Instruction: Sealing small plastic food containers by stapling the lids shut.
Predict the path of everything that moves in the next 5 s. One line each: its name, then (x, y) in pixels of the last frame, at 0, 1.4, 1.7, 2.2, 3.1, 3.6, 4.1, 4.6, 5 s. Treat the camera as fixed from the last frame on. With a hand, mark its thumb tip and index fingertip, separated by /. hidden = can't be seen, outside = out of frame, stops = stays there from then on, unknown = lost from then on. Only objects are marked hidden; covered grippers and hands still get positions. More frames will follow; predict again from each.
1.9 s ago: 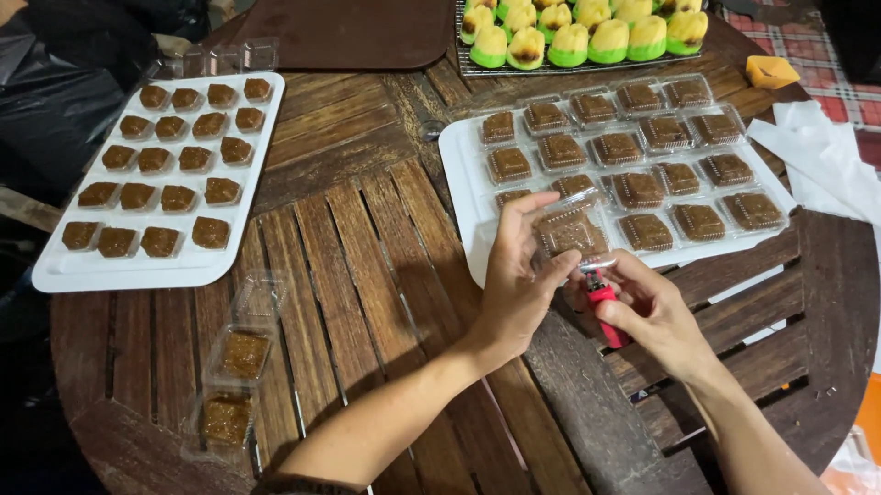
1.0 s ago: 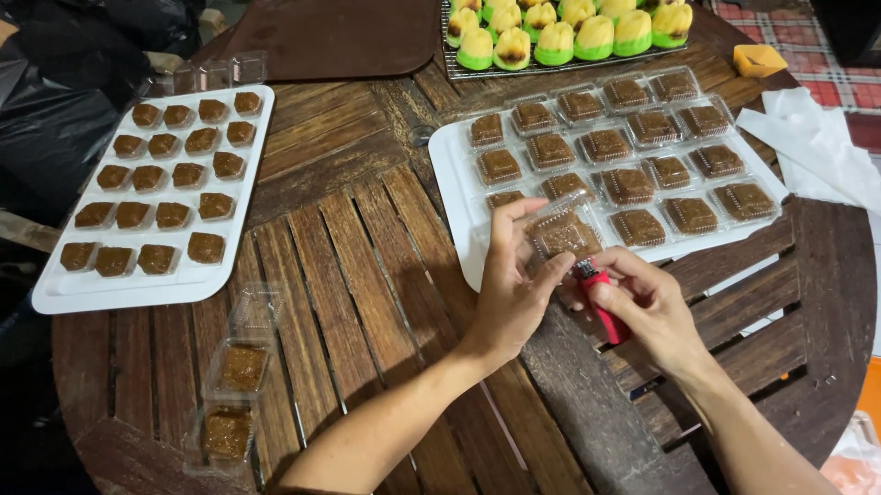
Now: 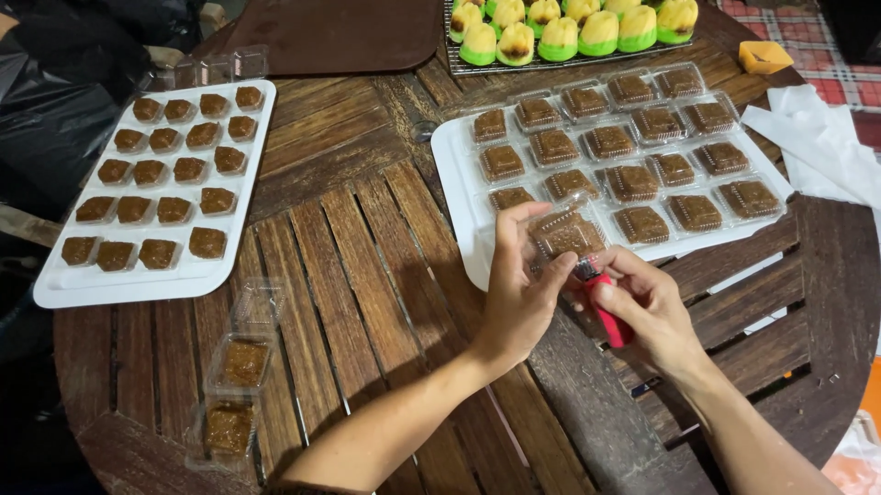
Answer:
red stapler: (604, 305) (643, 300) (648, 293) (684, 281) (712, 155) (674, 207) (625, 276) (557, 371) (558, 358)
clear plastic container with brown cake: (567, 235) (566, 233) (576, 247) (627, 243) (677, 170) stops
clear plastic container with brown cake: (244, 360) (244, 360) (244, 360) (244, 360) (244, 360) (244, 360) (254, 359) (257, 364) (314, 309)
left hand: (579, 252)/(551, 209) (562, 249)/(548, 212) (578, 262)/(558, 224) (598, 271)/(578, 228) (254, 314)/(248, 288) (220, 321)/(204, 309) (223, 324)/(218, 325) (238, 320)/(247, 322) (289, 271)/(296, 278)
right hand: (593, 288)/(579, 274) (623, 274)/(599, 255) (601, 279)/(613, 245) (645, 255)/(658, 231) (684, 165)/(728, 157) unknown

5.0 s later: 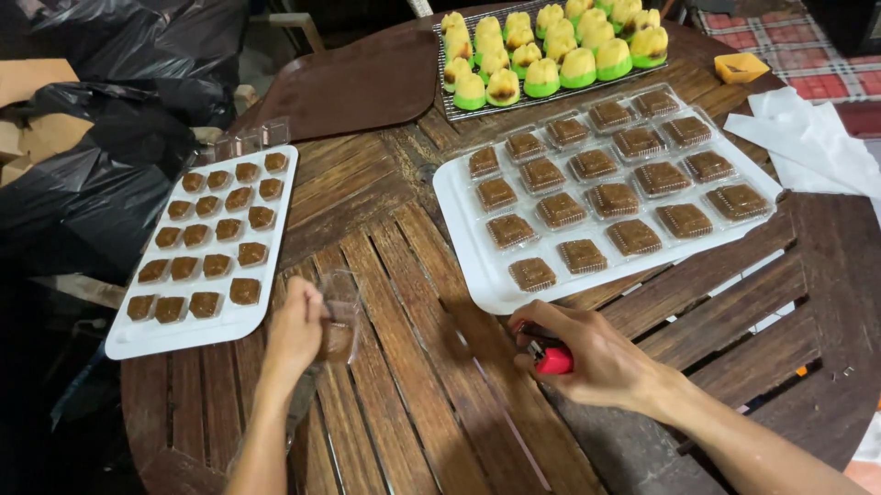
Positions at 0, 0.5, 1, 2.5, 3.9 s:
red stapler: (549, 357) (553, 349) (561, 348) (560, 359) (561, 328)
clear plastic container with brown cake: (336, 336) (374, 326) (409, 332) (492, 359) (484, 268)
left hand: (312, 303)/(319, 309) (359, 293)/(367, 287) (390, 295)/(391, 288) (452, 334)/(461, 329) (481, 267)/(460, 236)
right hand: (520, 363)/(515, 342) (528, 361)/(520, 339) (515, 333)/(501, 323) (517, 343)/(506, 336) (543, 301)/(516, 316)

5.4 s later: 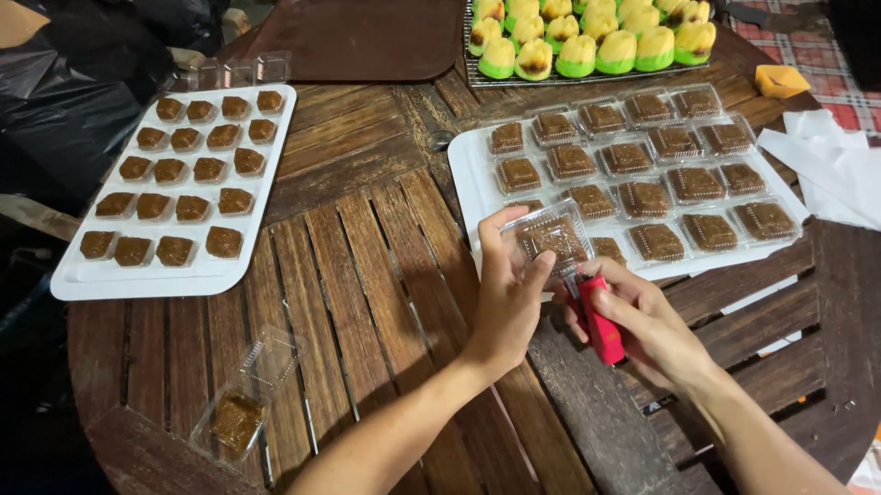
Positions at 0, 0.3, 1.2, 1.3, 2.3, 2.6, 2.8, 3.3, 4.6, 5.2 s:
red stapler: (597, 316) (594, 317) (589, 321) (590, 320) (615, 322) (631, 306) (628, 307) (647, 300) (616, 286) (612, 293)
clear plastic container with brown cake: (549, 241) (553, 243) (547, 246) (548, 247) (546, 241) (550, 237) (561, 250) (577, 258) (558, 266) (554, 269)
left hand: (551, 252)/(524, 214) (559, 251)/(532, 218) (546, 251)/(524, 224) (545, 252)/(523, 227) (554, 245)/(524, 220) (551, 246)/(519, 222) (568, 260)/(539, 235) (581, 256)/(559, 231) (541, 262)/(506, 223) (542, 253)/(516, 214)
right hand: (597, 294)/(566, 283) (588, 292)/(564, 283) (580, 290)/(563, 282) (580, 289)/(564, 283) (609, 270)/(567, 275) (589, 283)/(588, 258) (586, 284)/(595, 266) (607, 282)/(615, 260) (581, 298)/(588, 259) (576, 304)/(581, 255)

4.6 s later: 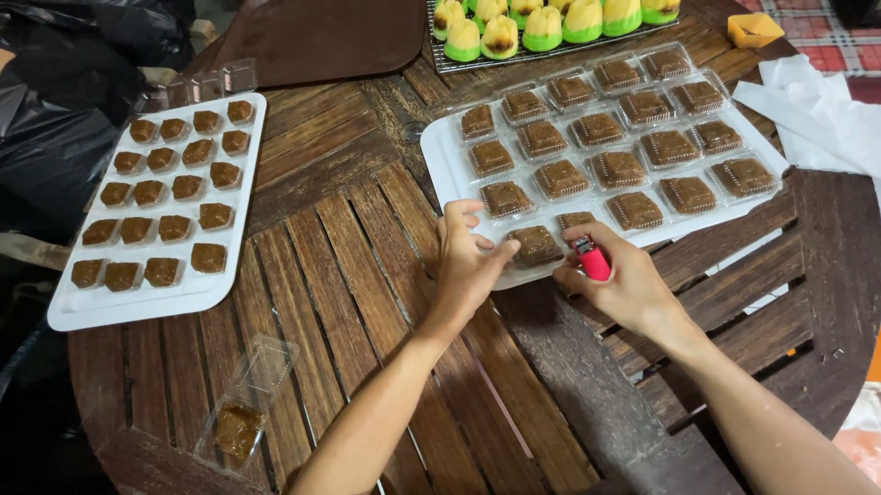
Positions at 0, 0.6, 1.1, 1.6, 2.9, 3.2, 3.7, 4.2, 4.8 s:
red stapler: (592, 260) (587, 267) (598, 276) (579, 289) (578, 296) (578, 296) (579, 295) (584, 285) (582, 296)
clear plastic container with brown cake: (237, 429) (237, 429) (237, 429) (237, 429) (358, 341) (416, 326) (391, 357) (391, 362) (401, 365)
left hand: (514, 244)/(477, 208) (513, 235)/(487, 199) (340, 293)/(301, 251) (309, 395)/(215, 332) (384, 349)/(340, 288) (434, 322)/(383, 272) (364, 317)/(374, 304) (370, 323)/(379, 308) (393, 311)/(402, 300)
right hand: (558, 276)/(563, 236) (552, 283)/(555, 232) (560, 295)/(560, 237) (544, 310)/(539, 257) (545, 313)/(542, 263) (546, 313)/(543, 264) (545, 313)/(538, 244) (552, 305)/(559, 223) (544, 315)/(533, 242)

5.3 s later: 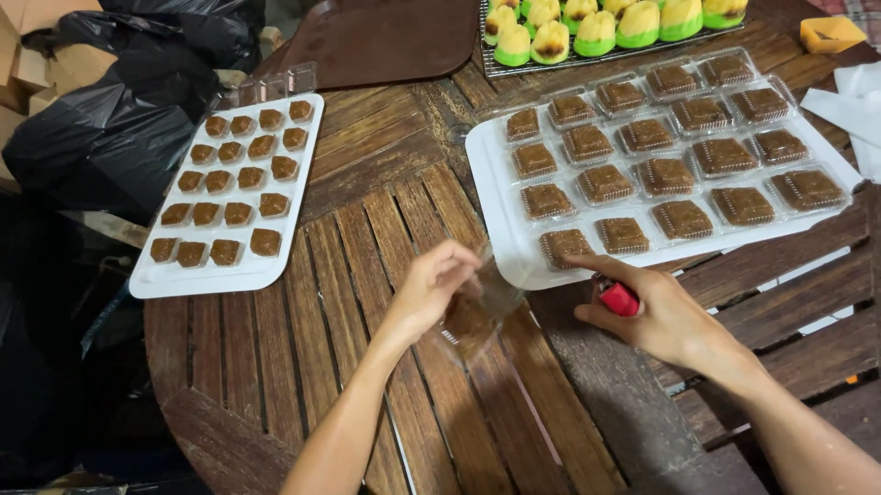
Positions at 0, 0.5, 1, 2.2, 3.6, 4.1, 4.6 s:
red stapler: (617, 296) (648, 287) (663, 265) (661, 314) (631, 321) stops
clear plastic container with brown cake: (468, 322) (565, 291) (603, 283) (572, 385) (559, 394) (576, 391) (583, 412)
left hand: (469, 268)/(479, 273) (550, 231)/(552, 236) (563, 246)/(578, 248) (578, 328)/(577, 300) (606, 342)/(609, 343) (572, 326)/(572, 307) (582, 329)/(590, 327)
right hand: (577, 317)/(563, 260) (604, 267)/(586, 225) (628, 241)/(634, 241) (645, 333)/(634, 323) (625, 351)/(610, 337) (633, 324)/(627, 326) (621, 335)/(624, 337)

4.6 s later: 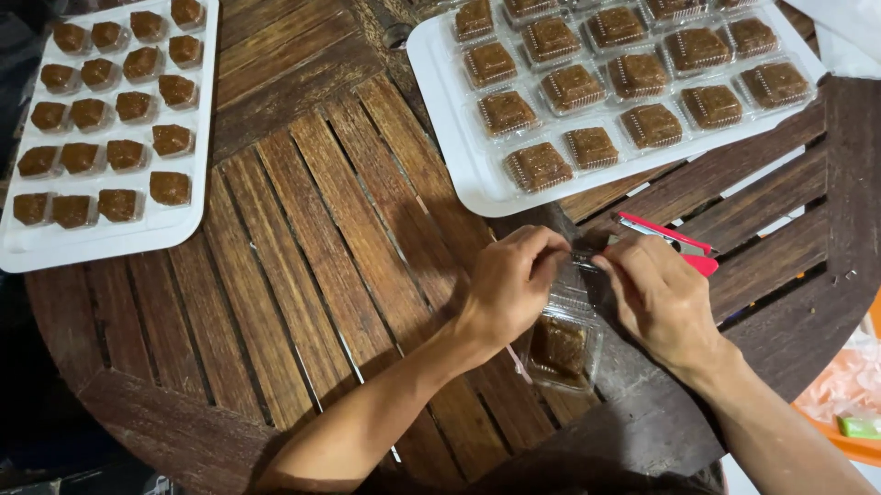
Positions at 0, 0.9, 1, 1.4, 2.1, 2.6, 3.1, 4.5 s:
clear plastic container with brown cake: (562, 345) (558, 351) (559, 351) (561, 353) (578, 327) (580, 327) (570, 300) (574, 289)
left hand: (557, 259)/(565, 257) (555, 261)/(563, 263) (556, 259)/(563, 263) (571, 260)/(568, 268) (576, 271)/(576, 268) (571, 259)/(565, 274) (534, 246)/(523, 231) (549, 324)/(551, 321)
right hand: (599, 262)/(601, 264) (602, 274)/(579, 256) (604, 276)/(580, 258) (598, 278)/(589, 272) (621, 249)/(620, 248) (618, 240)/(614, 241) (607, 363)/(615, 336) (608, 325)/(607, 315)

